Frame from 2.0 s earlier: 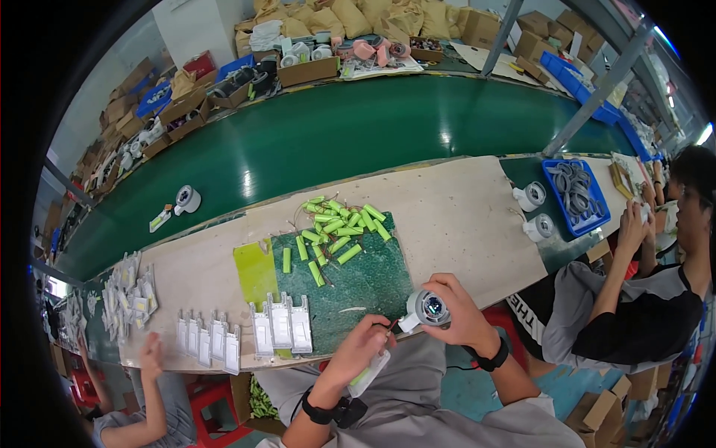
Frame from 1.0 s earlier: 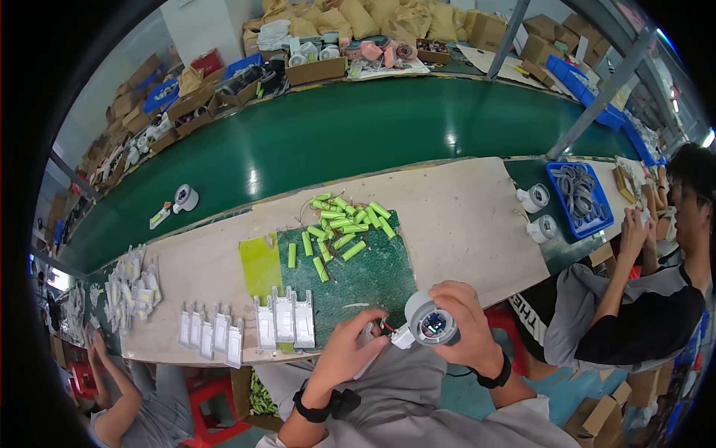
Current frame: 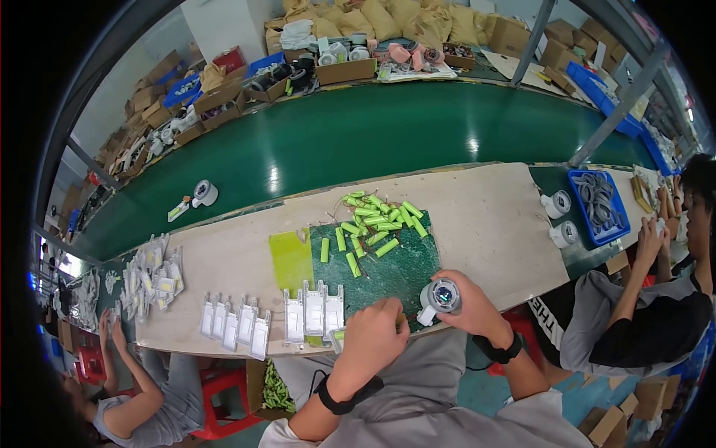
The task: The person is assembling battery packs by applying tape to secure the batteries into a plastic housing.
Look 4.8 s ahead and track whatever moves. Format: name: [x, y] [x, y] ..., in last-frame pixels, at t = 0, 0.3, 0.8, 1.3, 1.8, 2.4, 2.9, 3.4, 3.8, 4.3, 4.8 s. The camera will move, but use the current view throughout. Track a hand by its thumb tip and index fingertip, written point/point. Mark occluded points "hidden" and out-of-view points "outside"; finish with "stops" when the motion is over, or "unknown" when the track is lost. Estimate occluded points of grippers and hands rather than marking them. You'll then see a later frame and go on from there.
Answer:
white and grey round fan head: [443, 296] [433, 295] [429, 294] [425, 293] [400, 165] [348, 153] stops
white plastic housing: [338, 339] [325, 329] hidden hidden hidden hidden [271, 182] stops
green battery with wires: [339, 334] [325, 324] [327, 308] [328, 300] [288, 196] [292, 179] [272, 178] stops
white and grey round fan head: [557, 204] [557, 204] [557, 204] [557, 204] [557, 204] [557, 204] [519, 183] [384, 336] hidden hidden hidden
left hand: [401, 323]/[395, 315] [391, 317]/[387, 307] [384, 298]/[379, 289] [384, 294]/[379, 288] [345, 177]/[340, 173] [330, 169]/[325, 165] [364, 177]/[347, 128] [352, 351]/[352, 339] [332, 361]/[334, 354] [327, 394]/[326, 384] [287, 396]/[281, 384]
right hand: [439, 315]/[438, 276] [432, 311]/[428, 277] [397, 309]/[391, 272] [428, 309]/[416, 281] [401, 183]/[391, 147] [400, 158]/[406, 123] [520, 196]/[515, 176] [392, 352]/[370, 321] [357, 265]/[351, 258] [313, 207]/[316, 206] [308, 321]/[308, 319]

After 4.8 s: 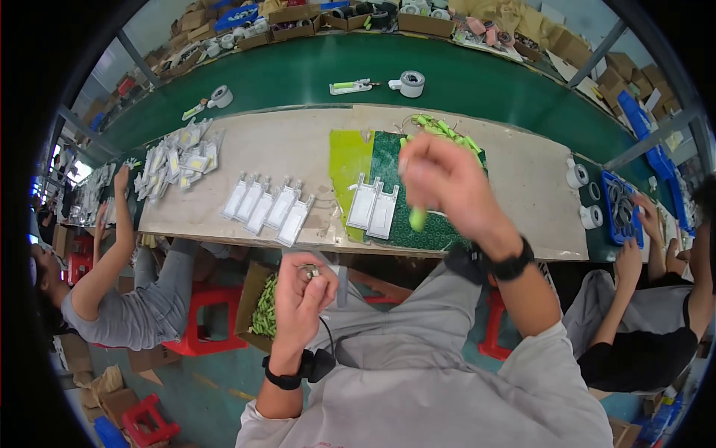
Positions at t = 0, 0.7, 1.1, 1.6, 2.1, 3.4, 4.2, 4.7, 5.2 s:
white and grey round fan head: hidden [386, 272] [386, 272] [386, 272] [386, 272] [433, 227] [460, 193] [435, 166] [448, 168]
green battery with wires: [417, 217] hidden hidden hidden hidden [365, 277] [360, 218] [362, 208] [358, 204]
left hand: [325, 278]/[322, 262] [367, 281]/[367, 271] [368, 280]/[369, 268] [370, 279]/[369, 268] [374, 275]/[368, 266] [365, 258]/[379, 252] [364, 221]/[360, 211] [366, 218]/[356, 214] [387, 216]/[385, 202]
right hand: [407, 169]/[403, 171] [390, 282]/[390, 278] [390, 275]/[392, 271] [386, 272]/[391, 269] [385, 268]/[386, 261] [425, 269]/[418, 203] [457, 205]/[454, 184] [428, 183]/[427, 157] [441, 200]/[440, 160]

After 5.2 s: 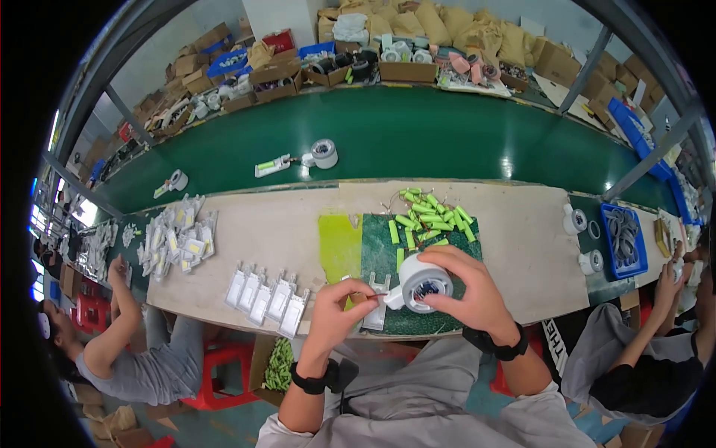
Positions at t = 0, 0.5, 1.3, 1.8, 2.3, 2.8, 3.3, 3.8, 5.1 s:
white and grey round fan head: [425, 283] [453, 329] [495, 304] hidden hidden hidden [501, 305] [488, 238] [516, 283]
white plastic housing: [349, 293] [391, 317] [448, 344] [457, 350] [457, 352] [458, 352] [461, 353] hidden [460, 292]
left hand: [376, 311]/[373, 298] [379, 350]/[371, 337] [458, 326]/[455, 322] [457, 330]/[453, 330] [457, 329]/[453, 329] [458, 330]/[454, 330] [465, 326]/[462, 323] [435, 232]/[430, 226] [438, 305]/[443, 293]
right hand: [424, 302]/[421, 261] [455, 346]/[451, 295] [482, 322]/[491, 287] [458, 323]/[457, 296] [459, 322]/[456, 298] [459, 322]/[458, 298] [502, 326]/[491, 293] [488, 264]/[485, 220] [508, 297]/[509, 264]

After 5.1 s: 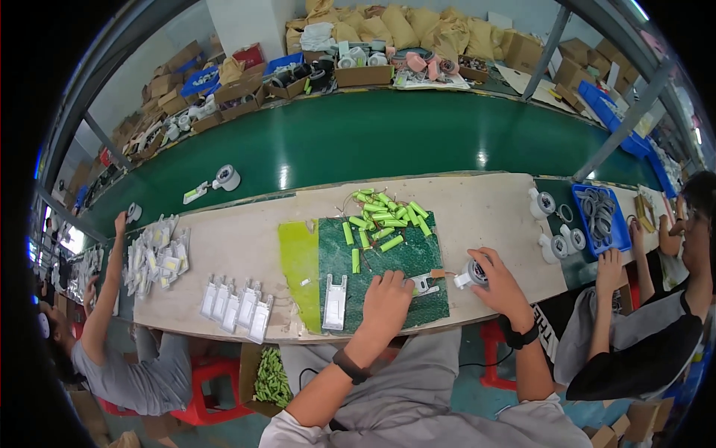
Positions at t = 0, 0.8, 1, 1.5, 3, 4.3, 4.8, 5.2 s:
white and grey round fan head: [479, 272] [473, 268] [478, 268] [479, 258] [479, 258] [479, 258] [478, 266] [439, 200]
white plastic housing: [421, 286] [397, 286] [402, 287] [402, 287] [394, 289] [404, 287] [411, 287] [338, 232]
green battery with wires: hidden [403, 288] [402, 289] [402, 289] [405, 299] [409, 297] [402, 300] [322, 242]
left hand: [401, 301]/[405, 288] [355, 419]/[352, 406] [314, 406]/[311, 395] [321, 402]/[321, 396] [409, 318]/[412, 306] [412, 314]/[416, 307] [395, 318]/[401, 295] [312, 256]/[320, 235]
right hand: [474, 287]/[470, 253] [423, 290]/[404, 268] [478, 282]/[470, 244] [435, 354]/[426, 324] [432, 288]/[419, 281] [438, 293]/[427, 276] [480, 288]/[470, 254] [449, 222]/[419, 177]

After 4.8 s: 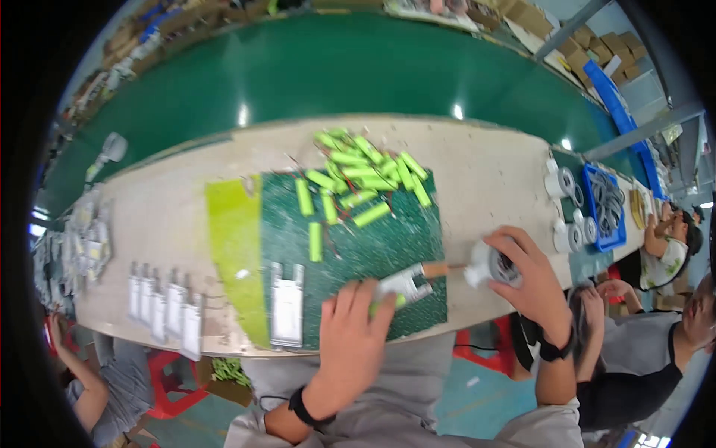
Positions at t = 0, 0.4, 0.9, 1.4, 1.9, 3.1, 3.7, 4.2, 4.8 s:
white and grey round fan head: [497, 262] [496, 174] [408, 65] [354, 77] stops
white plastic housing: [403, 287] [288, 215] [317, 75] [266, 92] stops
green battery with wires: [388, 304] [263, 228] [304, 84] [259, 95] stops
white and grey round fan head: [559, 183] [559, 183] [559, 183] [559, 183] [512, 163] outside stops
left hand: [377, 327]/[389, 299] [244, 259]/[255, 222] [287, 92]/[298, 80] [269, 120]/[285, 85] [363, 431]/[360, 391] [274, 426]/[310, 403] [301, 407]/[310, 387] [325, 428]/[327, 405] [323, 411]/[321, 404]
right hand: [495, 290]/[490, 246] [498, 213]/[467, 121] [406, 81]/[392, 48] [428, 114]/[429, 71] [495, 194]/[495, 136] [302, 143]/[304, 143] [338, 392]/[342, 390] [332, 425]/[339, 419] [329, 429]/[340, 426]

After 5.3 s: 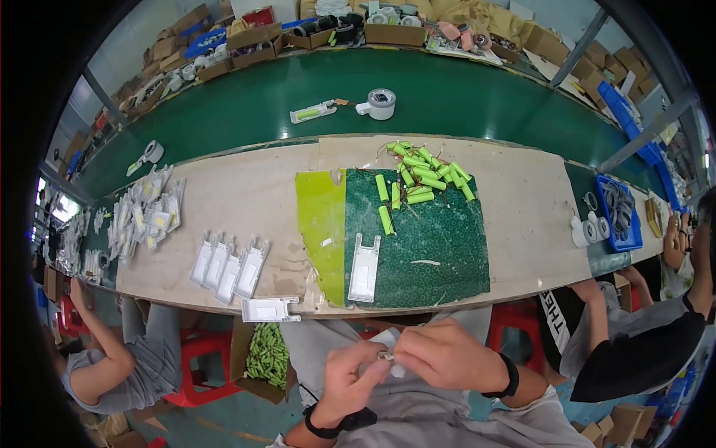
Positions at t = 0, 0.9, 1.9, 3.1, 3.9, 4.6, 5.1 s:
white and grey round fan head: [388, 344] [388, 344] [433, 222] [437, 214] [492, 253] hidden hidden
white plastic housing: [362, 270] [362, 270] [362, 270] [374, 267] [383, 278] stops
green battery with wires: hidden hidden [365, 321] [365, 271] hidden hidden hidden
left hand: [384, 359]/[387, 358] [383, 345]/[380, 338] [374, 328]/[369, 312] [371, 279]/[358, 269] [431, 275]/[436, 263] [433, 274]/[436, 268] [433, 275]/[434, 269]
right hand: [395, 363]/[405, 356] [400, 353]/[401, 337] [443, 263]/[440, 209] [433, 248]/[428, 199] [477, 282]/[480, 238] [446, 276]/[447, 238] [446, 276]/[446, 242]

